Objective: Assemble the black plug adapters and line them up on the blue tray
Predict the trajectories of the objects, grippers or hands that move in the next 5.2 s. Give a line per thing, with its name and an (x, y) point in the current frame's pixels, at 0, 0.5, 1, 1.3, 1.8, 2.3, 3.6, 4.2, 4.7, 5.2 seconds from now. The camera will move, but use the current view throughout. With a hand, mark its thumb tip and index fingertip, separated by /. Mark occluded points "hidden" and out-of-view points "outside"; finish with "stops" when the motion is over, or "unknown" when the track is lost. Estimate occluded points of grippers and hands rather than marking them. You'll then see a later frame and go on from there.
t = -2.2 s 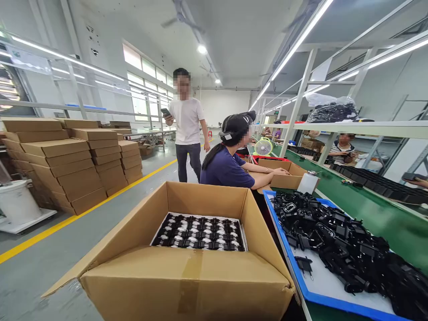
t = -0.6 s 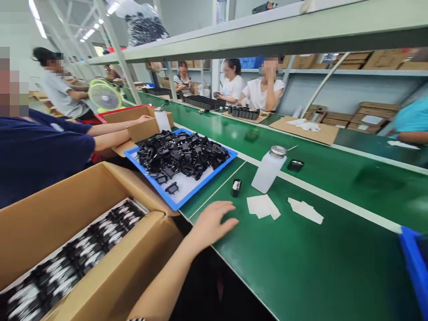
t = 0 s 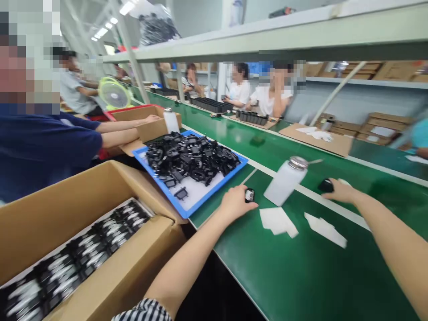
black adapter housing: (249, 194) (246, 194) (240, 201) stops
black adapter housing: hidden hidden (242, 222) (234, 228) (234, 226) (235, 223) (242, 215) stops
black two-pin plug cover: (181, 193) (181, 193) (181, 193) (181, 193) (181, 193) (181, 193) (247, 191) (247, 186) (238, 196) (239, 196)
left hand: (261, 205)/(251, 190) (250, 197)/(247, 188) (222, 225)/(229, 212) (243, 238)/(234, 217) (243, 233)/(233, 220) (243, 235)/(236, 218) (243, 185)/(243, 191) (237, 207)/(236, 196) (237, 205)/(235, 189) (240, 203)/(235, 198)

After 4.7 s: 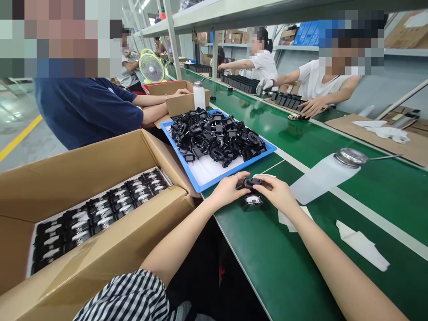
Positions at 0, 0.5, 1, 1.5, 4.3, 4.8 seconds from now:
black adapter housing: (249, 185) (251, 185) (255, 183) (244, 192) (247, 188) (247, 188)
black two-pin plug cover: (251, 181) (253, 181) (256, 180) (245, 187) stops
left hand: (249, 190)/(249, 174) (252, 188)/(247, 182) (253, 191)/(246, 186) (196, 154)/(193, 149) (254, 211)/(252, 192) (258, 215)/(254, 196)

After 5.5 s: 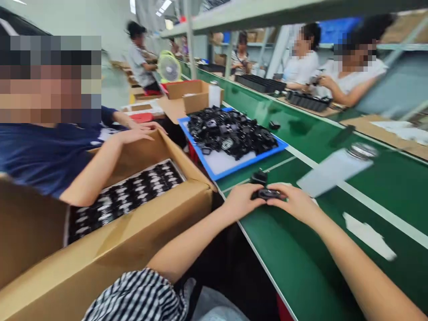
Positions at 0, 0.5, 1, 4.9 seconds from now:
black adapter housing: (274, 126) (274, 126) (274, 126) (290, 182)
left hand: (266, 200)/(267, 189) (262, 198)/(260, 194) (266, 200)/(261, 198) (193, 154)/(198, 148)
right hand: (270, 199)/(267, 191) (270, 202)/(268, 194) (270, 202)/(267, 198) (260, 187)/(266, 176)

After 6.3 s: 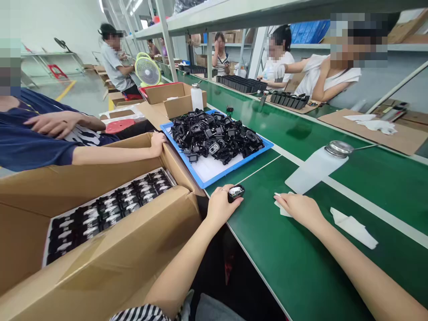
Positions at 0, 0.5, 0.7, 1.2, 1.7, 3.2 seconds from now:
black adapter housing: (235, 193) (229, 199) (231, 197) (234, 195) (237, 193) (242, 193)
white wiping cloth: (283, 206) (234, 188) (238, 196) (227, 194) (275, 191) hidden
left hand: (240, 198)/(235, 187) (236, 199)/(232, 194) (238, 199)/(233, 189) (238, 198)/(234, 192) (227, 199)/(222, 180) (238, 181)/(238, 172)
right hand: (277, 196)/(284, 208) (223, 185)/(231, 192) (229, 182)/(237, 188) (228, 182)/(233, 186) (277, 168)/(286, 183) (242, 194)/(236, 178)

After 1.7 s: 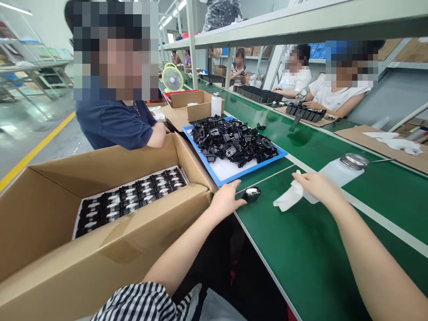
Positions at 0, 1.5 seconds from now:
left hand: (242, 198)/(238, 181) (256, 182)/(256, 173)
right hand: (292, 175)/(300, 189) (259, 193)/(253, 180)

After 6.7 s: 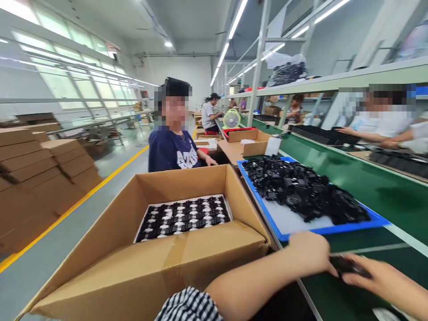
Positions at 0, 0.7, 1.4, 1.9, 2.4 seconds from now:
black adapter housing: hidden (376, 313) (377, 312) (383, 319) (383, 319)
left hand: (337, 269)/(333, 266) outside/(372, 289) outside/(377, 304) (338, 293)/(361, 285) outside/(421, 288)

